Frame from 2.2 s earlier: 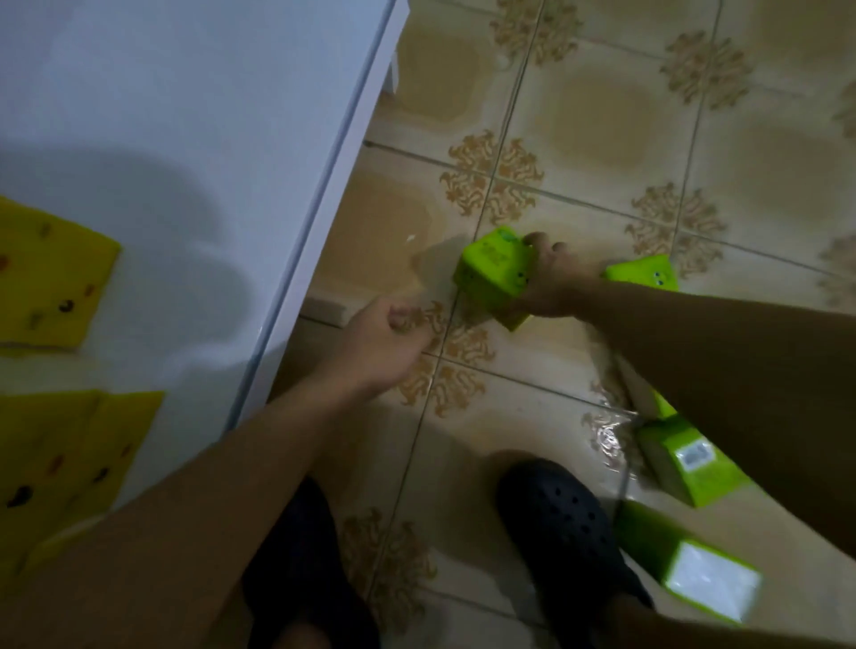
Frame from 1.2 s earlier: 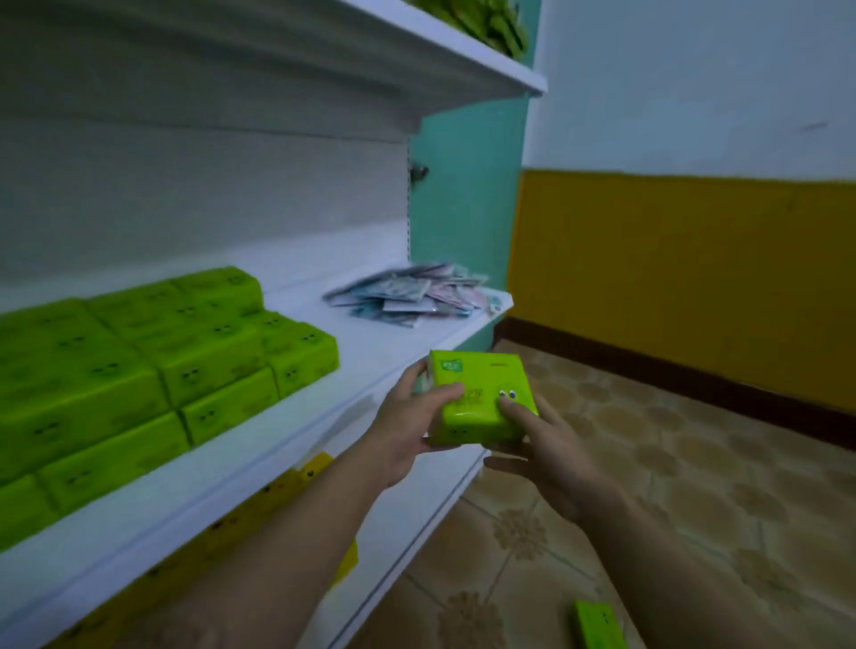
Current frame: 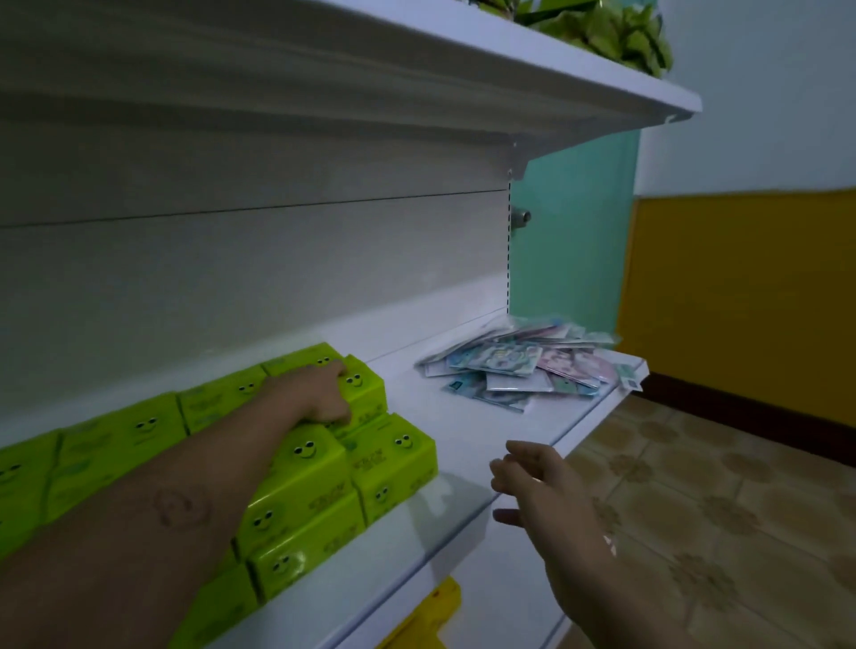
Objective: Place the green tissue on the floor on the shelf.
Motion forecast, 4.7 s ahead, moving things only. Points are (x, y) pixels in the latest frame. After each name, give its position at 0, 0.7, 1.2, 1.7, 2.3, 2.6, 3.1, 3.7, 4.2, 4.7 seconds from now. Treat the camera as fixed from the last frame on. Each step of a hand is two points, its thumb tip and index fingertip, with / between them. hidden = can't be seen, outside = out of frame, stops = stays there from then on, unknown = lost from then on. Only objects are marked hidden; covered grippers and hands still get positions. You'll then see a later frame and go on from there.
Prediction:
green tissue pack: outside outside outside outside outside outside outside (493, 451) (388, 415) (376, 422)
left hand: (348, 426)/(341, 370) (695, 548)/(678, 495) outside outside outside outside (736, 637)/(673, 580) (505, 515)/(485, 380) (384, 450)/(373, 384) (610, 568)/(582, 500)
right hand: (495, 459)/(500, 446) (717, 552)/(710, 534) outside outside outside outside outside (505, 469)/(508, 469) (600, 511)/(583, 492) (744, 642)/(714, 628)

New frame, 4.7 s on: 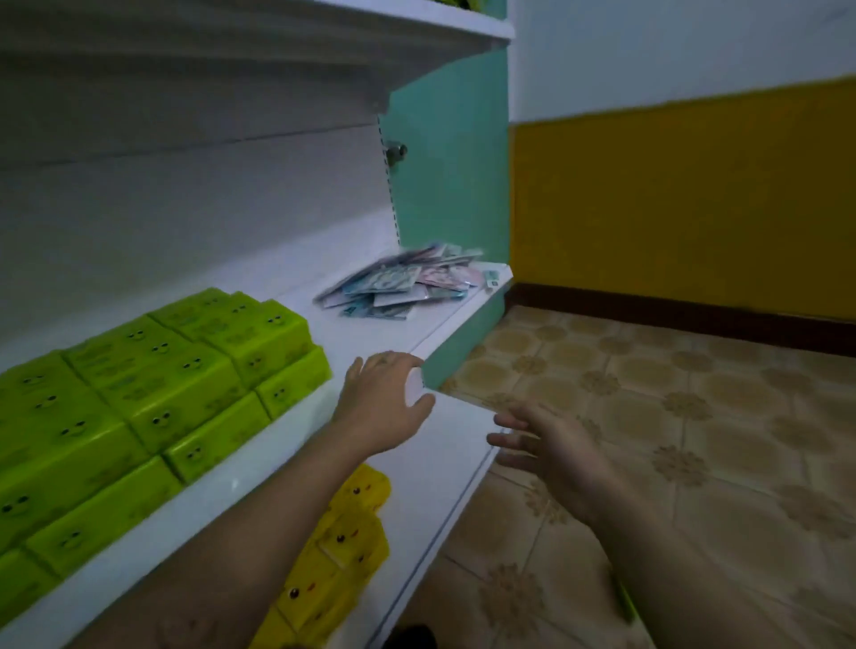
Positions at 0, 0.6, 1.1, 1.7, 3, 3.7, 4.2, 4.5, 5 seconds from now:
green tissue pack: outside outside outside (661, 546) (372, 322) (272, 310) (275, 314) (277, 306) (277, 306)
left hand: (435, 389)/(420, 354) (638, 562)/(636, 560) (587, 612)/(590, 613) (585, 518)/(586, 518) (368, 342)/(330, 269) (278, 317)/(267, 274) (286, 293)/(280, 277) (457, 320)/(459, 313) (589, 546)/(591, 544)
right hand: (508, 405)/(499, 407) (707, 610)/(708, 614) outside (676, 549)/(665, 539) (382, 305)/(389, 294) (367, 274)/(374, 256) (384, 277)/(386, 265) (472, 334)/(471, 327) (681, 619)/(703, 623)

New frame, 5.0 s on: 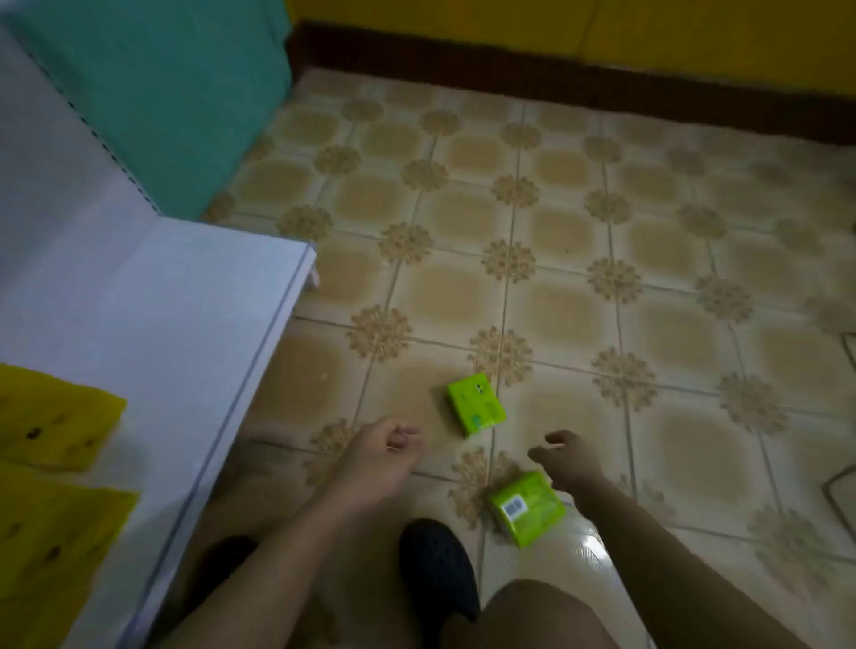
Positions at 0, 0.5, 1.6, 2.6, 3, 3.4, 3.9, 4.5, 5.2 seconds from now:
green tissue pack: (527, 507) (510, 488) hidden hidden hidden hidden hidden hidden hidden
green tissue pack: (476, 403) (476, 403) (476, 403) (476, 403) (476, 403) (476, 403) (476, 403) (443, 407) outside
left hand: (422, 440)/(426, 430) (404, 476)/(406, 470) unknown
right hand: (528, 458)/(545, 447) (482, 501)/(531, 458) unknown

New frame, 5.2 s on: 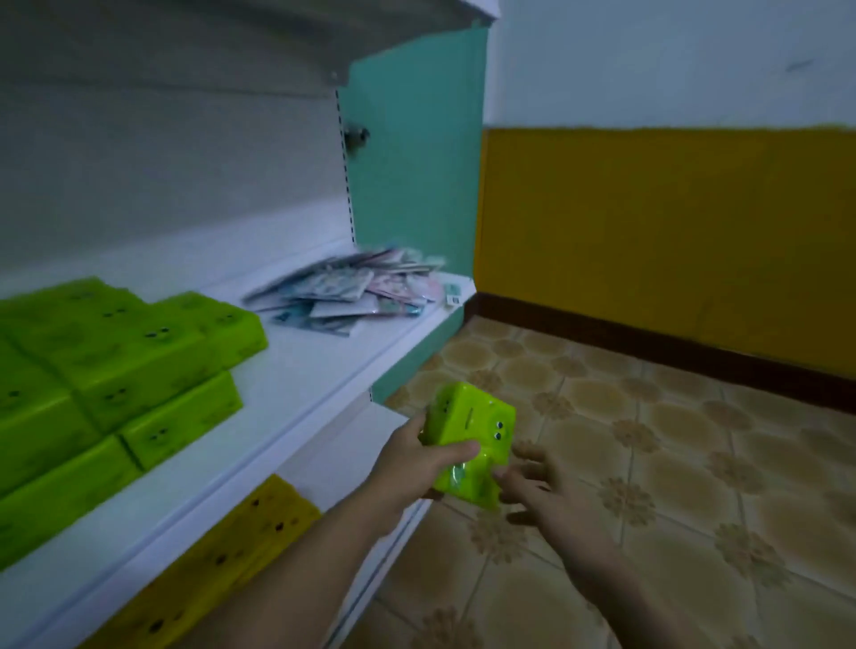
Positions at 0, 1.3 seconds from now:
green tissue pack: (471, 442) (194, 292)
left hand: (482, 448)/(462, 422) (192, 309)/(190, 262)
right hand: (486, 476)/(504, 448) (327, 298)/(341, 266)

